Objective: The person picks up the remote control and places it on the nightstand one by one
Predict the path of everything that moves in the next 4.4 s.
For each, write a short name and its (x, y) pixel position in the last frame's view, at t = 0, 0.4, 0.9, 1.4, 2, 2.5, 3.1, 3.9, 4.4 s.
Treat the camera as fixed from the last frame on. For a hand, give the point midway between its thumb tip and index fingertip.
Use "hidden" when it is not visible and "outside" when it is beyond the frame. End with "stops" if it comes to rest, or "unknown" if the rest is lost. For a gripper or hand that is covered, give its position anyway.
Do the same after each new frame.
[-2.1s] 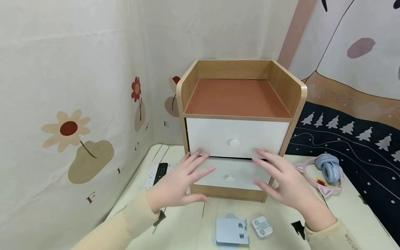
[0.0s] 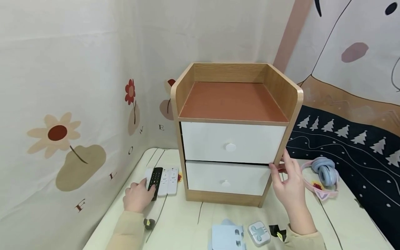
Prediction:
white remote control: (148, 176) (148, 176) (146, 179) (152, 165) (154, 123) (202, 116) (217, 110) (237, 105) (249, 100)
left hand: (143, 183) (143, 182) (140, 185) (145, 169) (146, 136) (192, 126) (206, 116) (223, 112) (236, 107)

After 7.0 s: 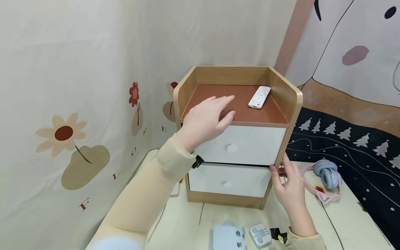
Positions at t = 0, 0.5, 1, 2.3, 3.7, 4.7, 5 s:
black remote control: hidden hidden hidden (157, 183) (157, 183) (157, 179) (155, 168)
left hand: (229, 105) (202, 127) (163, 143) (152, 176) (149, 185) (150, 180) (147, 170)

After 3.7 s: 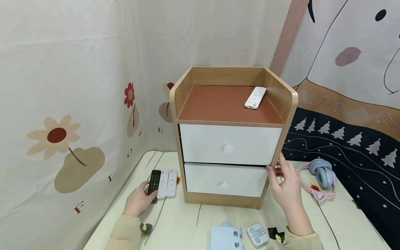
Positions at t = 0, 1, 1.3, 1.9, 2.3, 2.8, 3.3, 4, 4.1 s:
black remote control: (153, 185) (154, 181) (151, 170) (151, 122) (161, 102) (206, 102) (222, 100) (230, 105) (232, 105)
left hand: (146, 187) (146, 182) (143, 171) (140, 132) (152, 117) (195, 115) (215, 106) (223, 104) (226, 104)

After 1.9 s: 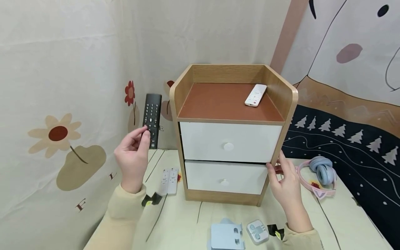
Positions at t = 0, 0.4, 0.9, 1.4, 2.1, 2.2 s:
black remote control: (151, 121) (161, 100) (205, 101) (222, 98) (230, 103) (232, 103)
left hand: (141, 131) (152, 115) (195, 113) (215, 105) (223, 102) (226, 103)

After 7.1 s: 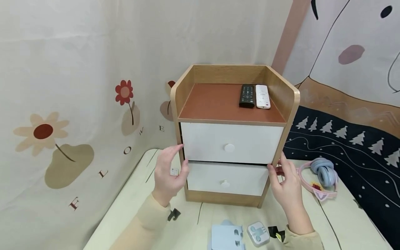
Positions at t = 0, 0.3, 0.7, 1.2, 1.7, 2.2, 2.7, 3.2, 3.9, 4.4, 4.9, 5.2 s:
white remote control: hidden (164, 179) (164, 179) (164, 179) (164, 179) (165, 181) (164, 182) (164, 181) (165, 172) (167, 157) (161, 135) (165, 129)
left hand: (177, 154) (162, 157) (156, 166) (157, 174) (157, 181) (158, 185) (157, 188) (157, 187) (158, 177) (159, 162) (155, 145) (157, 139)

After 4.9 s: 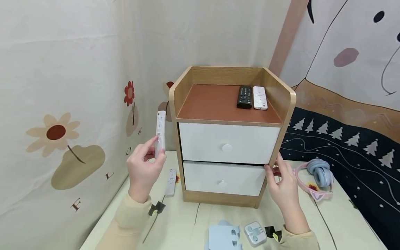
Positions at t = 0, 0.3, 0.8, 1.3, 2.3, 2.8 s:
white remote control: (161, 134) (164, 127) (192, 119) (218, 102) (223, 101) (225, 100)
left hand: (154, 144) (156, 139) (182, 133) (206, 114) (216, 104) (222, 104)

